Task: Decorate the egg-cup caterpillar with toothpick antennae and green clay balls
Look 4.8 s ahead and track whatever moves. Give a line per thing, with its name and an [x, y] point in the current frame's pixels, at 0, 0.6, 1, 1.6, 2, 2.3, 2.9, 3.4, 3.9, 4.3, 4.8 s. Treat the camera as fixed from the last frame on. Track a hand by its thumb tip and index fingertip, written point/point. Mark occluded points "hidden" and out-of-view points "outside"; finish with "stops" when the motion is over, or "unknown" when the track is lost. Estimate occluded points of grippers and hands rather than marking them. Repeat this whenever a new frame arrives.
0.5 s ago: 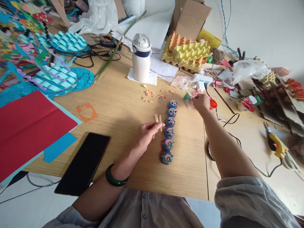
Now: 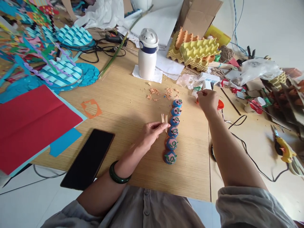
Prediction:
bunch of toothpicks: [165, 122] [169, 126] [178, 126] [181, 124] [180, 125] [179, 124] [175, 126] [176, 126] stops
left hand: [169, 123]/[169, 128] [176, 128]/[173, 135] [176, 128]/[174, 134] [182, 124]/[181, 123] [181, 124]/[178, 124] [177, 122]/[176, 123] [171, 125]/[172, 127] [173, 118]/[172, 122] [175, 123]/[174, 123] [176, 124]/[175, 124] [173, 120]/[171, 122]

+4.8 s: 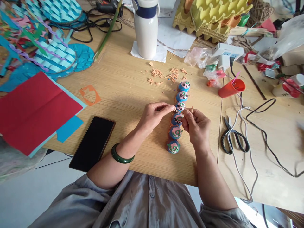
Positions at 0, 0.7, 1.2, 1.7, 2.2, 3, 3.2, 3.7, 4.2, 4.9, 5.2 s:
left hand: [176, 106]/[175, 109] [180, 111]/[176, 111] [178, 110]/[177, 111] [170, 105]/[172, 105] [179, 107]/[178, 110] [179, 108]/[177, 109] [178, 108]/[176, 110] [177, 108]/[175, 110] [173, 102]/[175, 108] [176, 109]/[175, 114] [180, 107]/[181, 111]

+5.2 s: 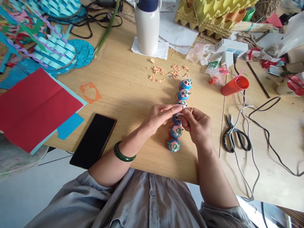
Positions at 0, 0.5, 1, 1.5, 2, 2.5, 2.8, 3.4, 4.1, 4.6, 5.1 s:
bunch of toothpicks: [184, 111] [180, 111] [179, 111] [177, 109] [170, 110] [179, 119] [181, 117] [169, 102] [167, 100] [167, 101] [172, 103]
small green clay ball: hidden hidden hidden hidden hidden hidden hidden [174, 108] [172, 108] [191, 109] hidden
left hand: [183, 105]/[183, 109] [180, 101]/[182, 106] [179, 101]/[183, 106] [184, 106]/[187, 112] [172, 99]/[172, 106] [189, 112]/[191, 116] [187, 111]/[185, 118] [172, 99]/[170, 105] [171, 99]/[168, 105] [169, 98]/[168, 105] [176, 99]/[172, 113]
right hand: [182, 108]/[182, 117] [179, 113]/[178, 119] [181, 109]/[179, 118] [180, 110]/[182, 123] [202, 102]/[191, 109] [187, 109]/[180, 107] [188, 107]/[183, 100] [178, 113]/[179, 112] [181, 112]/[179, 110] [191, 107]/[190, 107] [177, 114]/[175, 109]

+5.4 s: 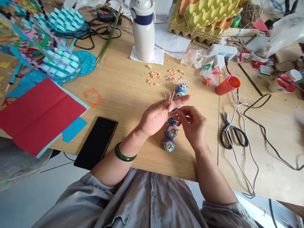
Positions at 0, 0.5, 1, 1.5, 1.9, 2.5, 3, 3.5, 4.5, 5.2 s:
bunch of toothpicks: [170, 100] [163, 97] [171, 101] [176, 107] [178, 109] [163, 98] [159, 95] [168, 102] [167, 102] [165, 97]
small green clay ball: hidden hidden hidden hidden [195, 112] [200, 109] [185, 85] hidden hidden [198, 109]
blue egg-cup caterpillar: [175, 117] [175, 117] [175, 117] [175, 117] [175, 117] [175, 117] [175, 117] [175, 117] [174, 128] [175, 128]
single wooden toothpick: hidden hidden hidden hidden [185, 110] [189, 104] [187, 103] [185, 102] [187, 113] [192, 104]
left hand: [171, 99]/[169, 113] [166, 96]/[169, 101] [178, 102]/[179, 109] [183, 109]/[181, 118] [182, 111]/[180, 119] [166, 94]/[167, 104] [161, 93]/[163, 101] [172, 101]/[172, 110] [168, 102]/[169, 111] [175, 97]/[170, 104]
right hand: [177, 111]/[178, 112] [190, 103]/[186, 103] [194, 102]/[190, 104] [183, 108]/[178, 112] [184, 109]/[185, 111] [190, 102]/[189, 105] [177, 84]/[174, 85] [190, 95]/[188, 101] [192, 102]/[192, 108] [201, 100]/[198, 104]

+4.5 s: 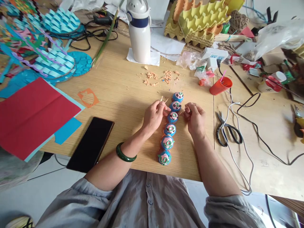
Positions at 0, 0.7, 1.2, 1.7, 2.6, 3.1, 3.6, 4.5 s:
bunch of toothpicks: [163, 101] [161, 96] [165, 90] [167, 86] [172, 93] [171, 94] [173, 95] [166, 91]
single wooden toothpick: [183, 111] [188, 103] [189, 104] [193, 97] [185, 94] [185, 93] [183, 94] [185, 92]
left hand: [165, 101]/[166, 110] [171, 96]/[166, 103] unknown
right hand: [188, 101]/[187, 107] [196, 99]/[193, 103] [195, 99]/[192, 102] [197, 93]/[195, 99] [190, 91]/[189, 96] [190, 90]/[190, 96] [184, 93]/[185, 98] [191, 99]/[187, 98]

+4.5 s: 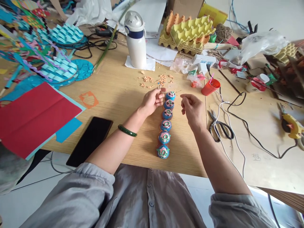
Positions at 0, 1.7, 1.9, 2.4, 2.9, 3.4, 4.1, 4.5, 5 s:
bunch of toothpicks: [160, 91] hidden [164, 93] [166, 93] stops
single wooden toothpick: hidden [170, 87] [168, 89] [171, 90] [170, 89] [169, 90] [170, 89] [179, 91] [177, 93]
right hand: [183, 98]/[179, 97] [171, 83]/[171, 85] [169, 85]/[169, 87] [171, 88]/[170, 89] [170, 89]/[170, 91] [170, 91]/[169, 91] [172, 87]/[171, 87] [188, 97]/[187, 95] [177, 92]/[178, 95]

